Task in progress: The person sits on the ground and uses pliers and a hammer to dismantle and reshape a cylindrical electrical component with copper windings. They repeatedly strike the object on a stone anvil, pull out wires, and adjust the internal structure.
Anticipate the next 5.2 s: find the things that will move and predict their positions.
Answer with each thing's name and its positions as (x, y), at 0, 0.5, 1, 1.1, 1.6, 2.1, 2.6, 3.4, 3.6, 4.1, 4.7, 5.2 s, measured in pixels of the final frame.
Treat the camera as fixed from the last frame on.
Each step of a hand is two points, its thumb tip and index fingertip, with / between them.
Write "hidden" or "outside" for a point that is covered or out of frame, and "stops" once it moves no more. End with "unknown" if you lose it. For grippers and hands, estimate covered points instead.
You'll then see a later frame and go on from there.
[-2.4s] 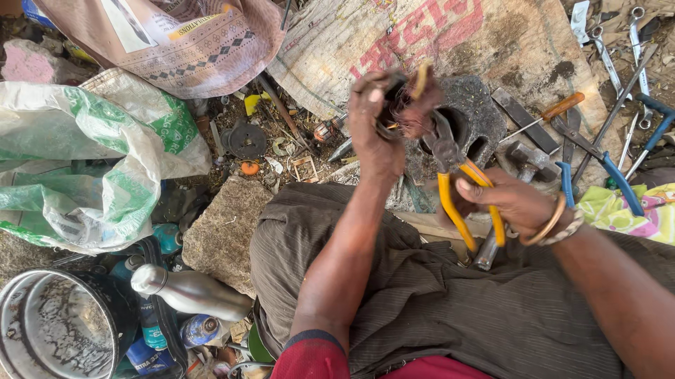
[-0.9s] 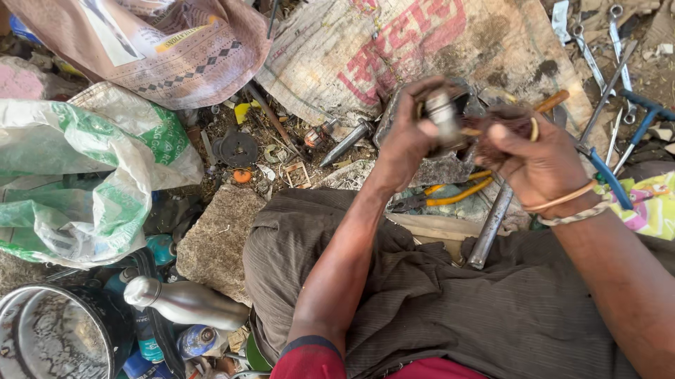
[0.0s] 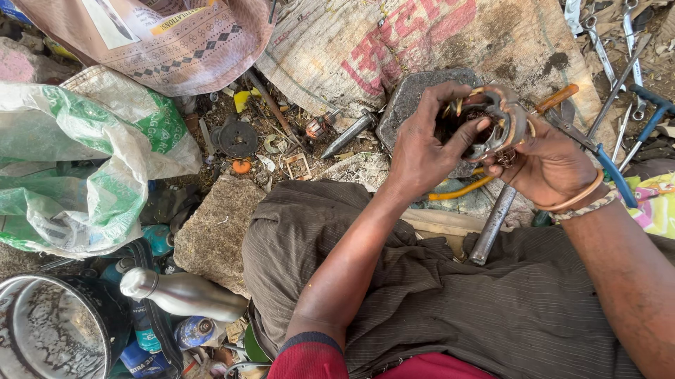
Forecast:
cylindrical metal motor stator: (487, 124) (444, 119) (401, 87) (399, 94) (438, 75) (455, 141) (452, 138) (432, 140) (429, 141) (426, 139) (444, 137) (464, 141)
bundle of copper wire: (519, 142) (585, 87) (477, 107) (408, 111) (64, 311) stops
steel-handled hammer: (502, 205) (502, 205) (502, 205) (502, 205) (502, 205) (502, 205) (502, 205) (502, 205) (502, 205) (499, 188) (606, 224) (596, 201)
left hand: (483, 129)/(463, 92) (437, 98)/(445, 80) (398, 66)/(391, 69) (395, 64)/(387, 74) (431, 66)/(419, 65) (460, 142)/(440, 113) (464, 161)/(455, 109) (433, 172)/(402, 110) (446, 163)/(404, 113) (429, 166)/(418, 110) (451, 163)/(439, 104) (467, 170)/(458, 109)
right hand: (521, 137)/(497, 111) (555, 87)/(579, 72) (503, 100)/(489, 88) (424, 124)/(413, 88) (395, 161)/(388, 120) (480, 160)/(479, 132) (464, 152)/(464, 125) (451, 158)/(466, 132) (474, 150)/(497, 146) (484, 170)/(519, 142) (542, 175)/(549, 148) (536, 188)/(579, 151)

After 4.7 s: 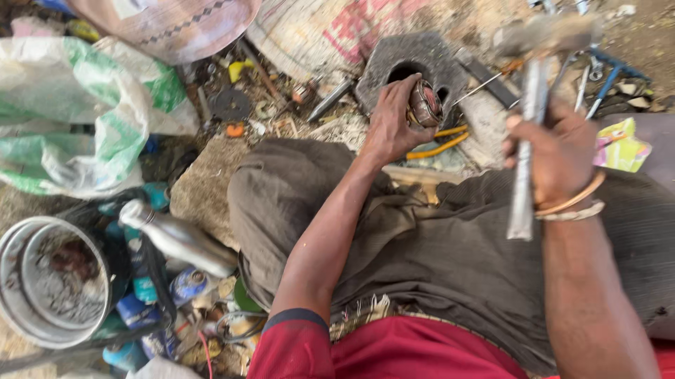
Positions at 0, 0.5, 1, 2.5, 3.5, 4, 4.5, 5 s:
cylindrical metal motor stator: (424, 104) (444, 109) (447, 113) (442, 114) stops
steel-handled hammer: (533, 116) (512, 77) (541, 91) (571, 77) (567, 64) (535, 78) (502, 95) (495, 99)
left hand: (432, 130)/(418, 73) (448, 137)/(437, 79) (453, 140)/(445, 85) (455, 142)/(438, 88) (461, 140)/(440, 87) (456, 140)/(436, 88) (453, 147)/(432, 90) (441, 127)/(453, 80)
right hand: (508, 124)/(514, 100) (500, 131)/(535, 93) (540, 146)/(559, 118) (551, 150)/(564, 128) (555, 135)/(557, 139) (528, 139)/(528, 139) (495, 140)/(494, 141) (495, 147)/(486, 143)

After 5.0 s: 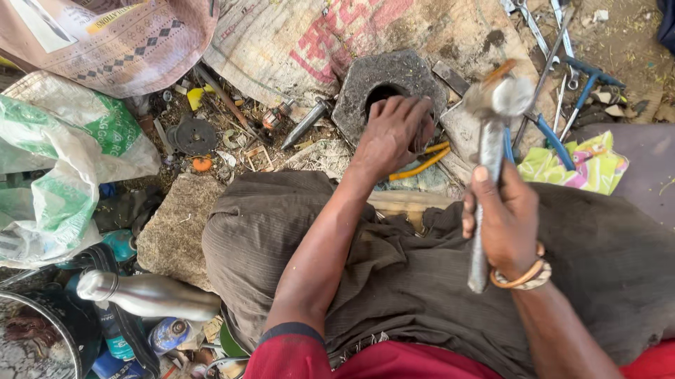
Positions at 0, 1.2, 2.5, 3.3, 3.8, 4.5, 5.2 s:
cylindrical metal motor stator: (419, 128) (417, 122) (417, 126) (423, 122) (423, 115) (427, 119) (432, 111)
steel-handled hammer: (490, 163) (516, 140) (464, 177) (503, 164) (555, 136) (575, 139) (512, 139)
left hand: (421, 139)/(430, 94) (411, 151)/(417, 89) (408, 149)/(410, 102) (410, 139)/(407, 91) (414, 135)/(403, 84) (418, 133)/(407, 84) (403, 128)/(408, 81)
right hand: (480, 173)/(469, 166) (509, 143)/(498, 145) (463, 161)/(448, 170) (494, 176)/(487, 177) (538, 161)/(527, 160) (496, 148)/(488, 147) (502, 149)/(498, 156)

